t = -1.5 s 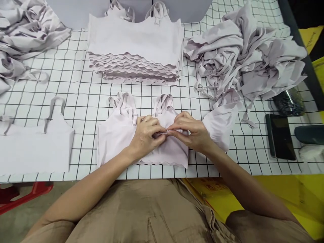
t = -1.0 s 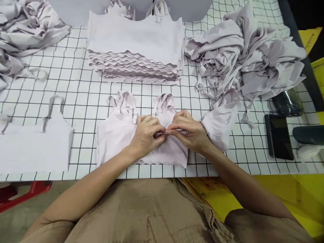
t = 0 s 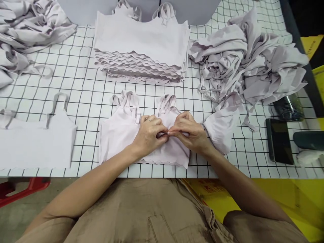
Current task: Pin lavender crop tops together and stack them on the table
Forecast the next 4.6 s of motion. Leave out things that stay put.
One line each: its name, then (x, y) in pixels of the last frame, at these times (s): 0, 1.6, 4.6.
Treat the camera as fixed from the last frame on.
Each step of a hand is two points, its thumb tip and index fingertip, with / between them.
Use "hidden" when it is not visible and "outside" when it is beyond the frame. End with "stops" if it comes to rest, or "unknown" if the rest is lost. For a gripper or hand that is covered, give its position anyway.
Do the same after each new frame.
lavender crop top: (144, 140) (147, 142) (141, 183)
right hand: (170, 131)/(168, 135) (172, 86)/(174, 97) unknown

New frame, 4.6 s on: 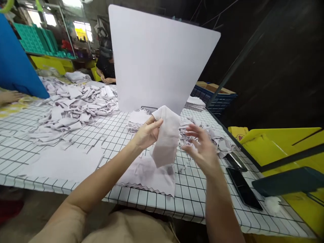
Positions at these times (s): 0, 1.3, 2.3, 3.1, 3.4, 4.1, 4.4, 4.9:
lavender crop top: (166, 136) (167, 129) (158, 108) (150, 160) (147, 166) (148, 169) (148, 168) (147, 165)
left hand: (165, 119)/(166, 114) (154, 108)/(151, 113) (135, 99)/(130, 96) (117, 159)/(123, 163) (116, 172)/(134, 168) (137, 164)/(138, 152) stops
right hand: (172, 141)/(177, 130) (165, 116)/(166, 118) (186, 104)/(189, 100) (176, 173)/(173, 175) (163, 190)/(160, 170) (137, 136)/(135, 137) (136, 138)/(136, 137) (142, 115)/(140, 115)

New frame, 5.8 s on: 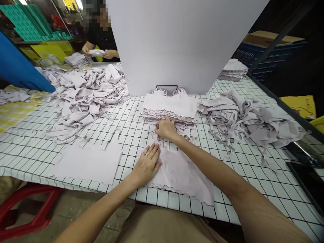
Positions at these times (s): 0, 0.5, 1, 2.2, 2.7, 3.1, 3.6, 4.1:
left hand: (160, 161)/(162, 149) (160, 162)/(161, 149) (154, 149)/(157, 141) (158, 148)/(157, 146) (161, 158)/(158, 157) (162, 156)/(160, 158) stops
right hand: (157, 129)/(157, 130) (156, 113)/(156, 111) (159, 121)/(156, 109) (159, 147)/(157, 149) (164, 151)/(163, 154) (162, 154)/(162, 157) stops

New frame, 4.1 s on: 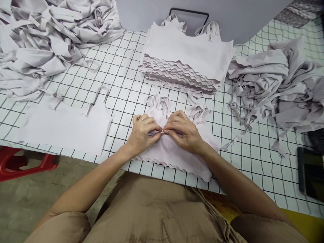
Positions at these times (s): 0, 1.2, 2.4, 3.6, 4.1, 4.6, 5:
lavender crop top: (173, 149) (177, 146) (178, 147) (183, 153) (183, 153) (182, 152) (187, 153)
left hand: (161, 131)/(160, 132) (161, 131)/(157, 125) (203, 95)/(205, 91) (217, 145)/(227, 151) (218, 120)/(228, 132) (221, 145)/(215, 144) (220, 141)/(216, 140)
right hand: (165, 129)/(163, 133) (161, 89)/(158, 92) (218, 90)/(217, 92) (243, 161)/(230, 158) (221, 176)/(214, 173) (233, 139)/(222, 140) (224, 141)/(220, 140)

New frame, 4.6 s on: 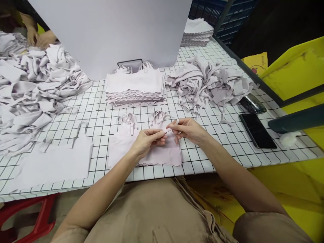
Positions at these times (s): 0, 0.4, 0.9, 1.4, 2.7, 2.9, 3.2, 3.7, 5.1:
left hand: (166, 132)/(166, 133) (164, 130)/(164, 130) (158, 139)/(156, 138) (157, 139)/(157, 139) (157, 139)/(157, 141) (157, 138)/(157, 141) (157, 139)/(157, 141) (157, 138)/(156, 141) (156, 137)/(155, 129)
right hand: (169, 126)/(171, 129) (166, 129)/(164, 129) (162, 132)/(161, 133) (161, 132)/(161, 135) (157, 137)/(156, 139) (157, 137)/(156, 139) (157, 136)/(156, 138) (158, 137)/(156, 138) (159, 108)/(158, 108)

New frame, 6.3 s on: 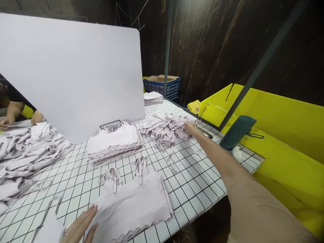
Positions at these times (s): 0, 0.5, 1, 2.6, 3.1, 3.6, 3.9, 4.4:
lavender crop top: (184, 128) (178, 120) (131, 143) (110, 182) (106, 185) (128, 187) (100, 197) (81, 164)
right hand: (178, 125)/(180, 122) (173, 96)/(180, 98) (129, 106)/(133, 112) (126, 143)/(125, 150) (116, 172)/(109, 174) (137, 156)/(135, 156) (99, 185)/(102, 170) (131, 139)/(132, 137)

